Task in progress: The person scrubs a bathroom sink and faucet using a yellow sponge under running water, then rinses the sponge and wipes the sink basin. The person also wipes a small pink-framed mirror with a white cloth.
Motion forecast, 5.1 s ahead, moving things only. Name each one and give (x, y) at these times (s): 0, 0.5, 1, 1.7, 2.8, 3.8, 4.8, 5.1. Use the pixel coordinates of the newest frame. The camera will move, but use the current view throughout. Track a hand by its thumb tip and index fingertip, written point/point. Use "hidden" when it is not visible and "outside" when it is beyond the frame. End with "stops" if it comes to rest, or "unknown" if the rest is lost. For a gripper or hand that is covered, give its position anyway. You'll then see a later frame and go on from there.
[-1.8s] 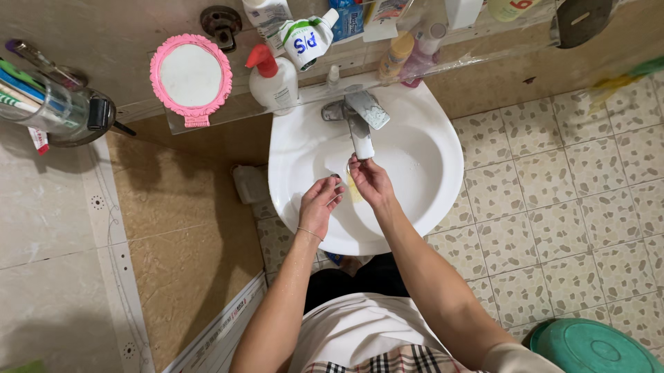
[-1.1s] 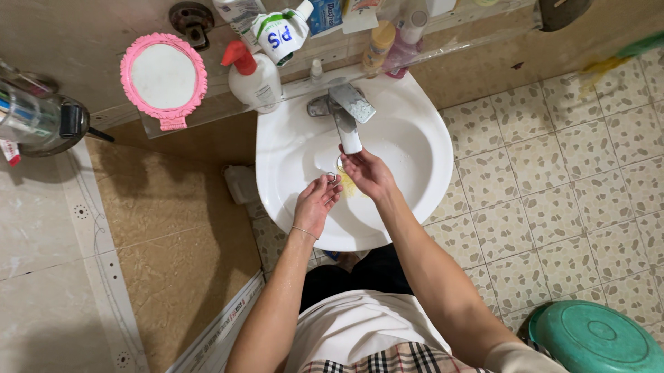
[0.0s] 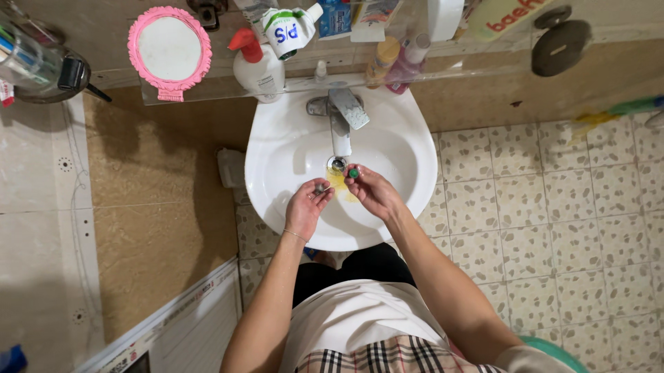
yellow mesh sponge: (339, 183) (339, 183) (331, 139) (355, 133) (363, 162) (335, 180) (339, 192) (336, 181)
green aerator insert: (353, 173) (342, 165) (308, 149) (320, 153) (336, 156) hidden (329, 161) (330, 163)
chrome aerator ring: (320, 189) (323, 176) (299, 163) (314, 170) hidden hidden hidden hidden
chrome faucet lever: (349, 108) (349, 108) (349, 108) (337, 95) (337, 115) stops
left hand: (312, 184)/(322, 180) (345, 174)/(339, 158) (315, 151)/(308, 147) (312, 153)/(323, 149) (330, 155)/(336, 152) (328, 162)/(330, 158) (324, 161)/(329, 161) (330, 163)/(334, 166)
right hand: (359, 169)/(350, 170) (351, 161)/(345, 161) (336, 157)/(328, 134) (375, 111)/(361, 120) (363, 151)/(359, 145) (338, 170)/(335, 161) (336, 166)/(335, 164) (340, 162)/(338, 159)

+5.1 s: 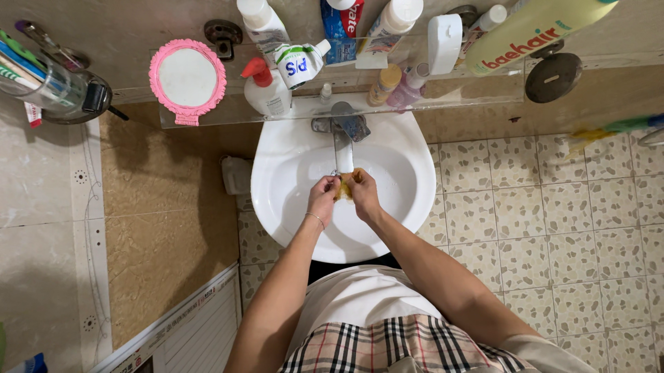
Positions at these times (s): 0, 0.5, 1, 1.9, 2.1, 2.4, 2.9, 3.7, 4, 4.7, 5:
yellow mesh sponge: (345, 186) (342, 193) (347, 197) (356, 192) (360, 189) (360, 190) (337, 185) (342, 185) (340, 189) (342, 180) (344, 179)
left hand: (337, 179)/(341, 181) (336, 182)/(340, 182) (336, 180)/(341, 181) (331, 185)/(332, 178) (334, 189)/(334, 177) (338, 188)/(338, 175) (332, 180)/(333, 180) (330, 183)/(330, 180) (328, 188)/(329, 178) (330, 173)/(326, 169) (327, 177)/(325, 171)
right hand: (348, 177)/(345, 175) (346, 179)/(344, 177) (348, 182)/(346, 179) (357, 182)/(352, 180) (362, 180)/(355, 179) (362, 180)/(356, 179) (338, 183)/(338, 179) (340, 177)/(338, 180) (339, 181)/(333, 181) (341, 168)/(334, 169) (347, 167)/(334, 169)

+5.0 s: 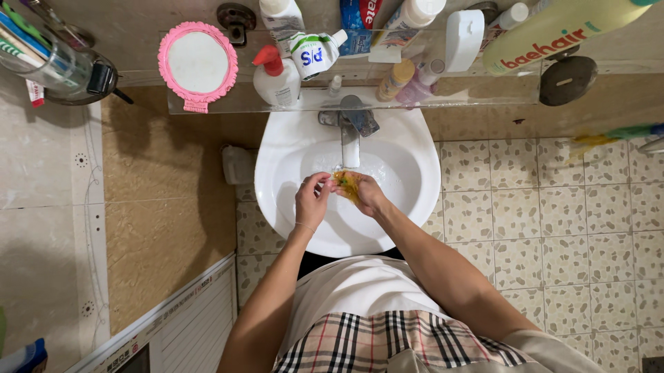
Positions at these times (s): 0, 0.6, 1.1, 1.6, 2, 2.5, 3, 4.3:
yellow mesh sponge: (347, 185) (347, 177) (364, 169) (354, 176) (362, 185) (350, 188) (346, 189) (350, 194)
green aerator insert: (341, 181) (328, 162) (321, 149) (314, 159) (323, 172) hidden hidden (332, 181)
left hand: (329, 183)/(327, 176) (329, 169)/(329, 158) (318, 158)/(322, 141) (313, 162)/(320, 158) (319, 172)/(326, 166) (332, 176)/(334, 168) (337, 176)/(336, 180) (327, 175)/(329, 182)
right hand: (350, 174)/(337, 175) (355, 167)/(340, 166) (369, 164)/(361, 161) (351, 177)/(355, 176) (352, 172)/(357, 173) (346, 175)/(341, 170) (341, 182)/(337, 177) (350, 176)/(342, 177)

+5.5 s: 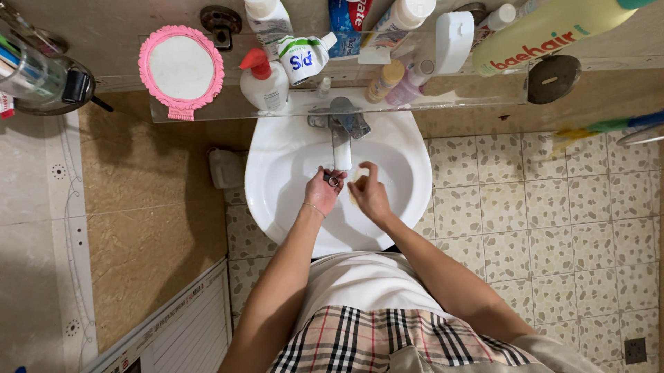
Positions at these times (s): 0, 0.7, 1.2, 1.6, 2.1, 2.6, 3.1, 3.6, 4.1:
yellow mesh sponge: (359, 186) (358, 201) (357, 211) (359, 211) (359, 215) (364, 212) (357, 205) (350, 200) (340, 195)
green aerator insert: (327, 176) hidden hidden (324, 191) (324, 191) (324, 191) (324, 191) hidden hidden
chrome aerator ring: (333, 181) (330, 192) (308, 195) (293, 197) hidden hidden hidden (334, 189) (329, 182)
black rubber washer: hidden (337, 190) (348, 195) (350, 193) (351, 198) (355, 195) (347, 189) hidden hidden
left hand: (320, 169)/(327, 175) (323, 179)/(331, 181) (316, 210)/(321, 204) (310, 212)/(308, 194) (317, 200)/(323, 178) (315, 197)/(323, 175) (332, 191)/(333, 182) (331, 187)/(334, 184) (328, 184)/(328, 183)
right hand: (350, 184)/(362, 167) (339, 194)/(338, 186) (353, 196)/(350, 199) (354, 192)/(350, 195) (356, 197)/(354, 201) (356, 195)/(355, 199) (353, 188)/(347, 193) (351, 181)/(342, 188) (343, 183)/(337, 181)

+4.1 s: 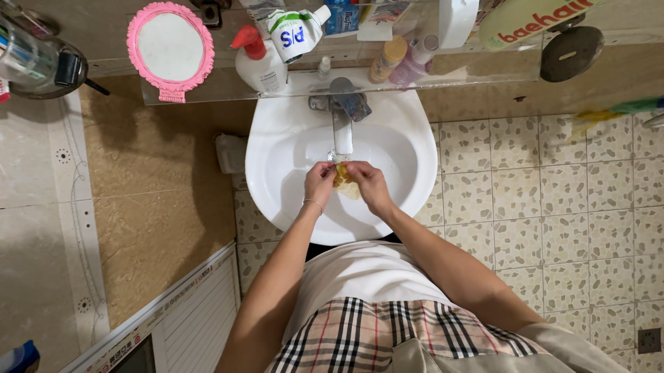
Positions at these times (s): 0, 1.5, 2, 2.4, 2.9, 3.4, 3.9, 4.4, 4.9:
chrome aerator ring: (335, 166) hidden hidden hidden (325, 155) (331, 156) hidden hidden hidden
left hand: (334, 168)/(334, 167) (338, 168)/(337, 165) (337, 165)/(334, 165) (340, 163)/(341, 161) (325, 157)/(329, 151) (329, 157)/(328, 157) (334, 158)/(332, 156) (328, 161)/(329, 160) (329, 165)/(330, 165)
right hand: (349, 166)/(342, 165) (346, 162)/(346, 166) (345, 161)/(347, 162) (344, 156)/(348, 160) (350, 160)/(348, 162) (342, 164)/(341, 153) (344, 158)/(339, 161) (334, 161)/(336, 166) (337, 166)/(336, 162)

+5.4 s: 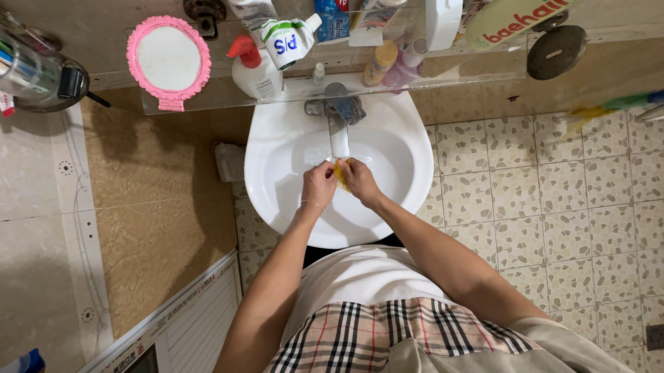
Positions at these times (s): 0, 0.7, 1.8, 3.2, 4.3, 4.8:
yellow mesh sponge: (341, 175) (335, 177) (332, 183) (345, 201) hidden (387, 206)
chrome aerator ring: hidden hidden hidden (335, 182) hidden (321, 194)
left hand: (338, 169)/(334, 169) (331, 169)/(332, 168) (328, 167)/(325, 165) (343, 183)/(335, 170) (327, 189)/(328, 188) (329, 194)/(327, 189)
right hand: (342, 162)/(344, 173) (337, 168)/(340, 169) (339, 176)/(338, 172) (346, 178)/(343, 190) (360, 207)/(363, 196) (361, 189)/(362, 181)

